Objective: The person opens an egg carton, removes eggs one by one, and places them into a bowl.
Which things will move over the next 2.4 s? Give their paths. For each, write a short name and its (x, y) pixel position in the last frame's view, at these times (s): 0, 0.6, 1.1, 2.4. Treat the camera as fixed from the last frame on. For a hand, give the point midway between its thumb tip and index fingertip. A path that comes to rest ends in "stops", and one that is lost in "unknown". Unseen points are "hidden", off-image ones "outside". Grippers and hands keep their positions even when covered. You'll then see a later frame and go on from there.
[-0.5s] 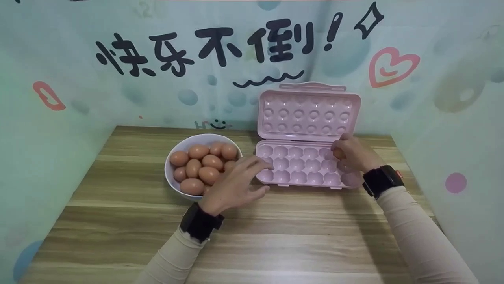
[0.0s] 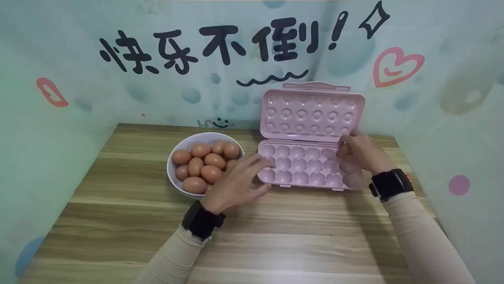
brown egg: (345, 149) (316, 157) (286, 177) hidden
left hand: (271, 170) (273, 162) (284, 172) unknown
right hand: (341, 148) (316, 152) (287, 171) unknown

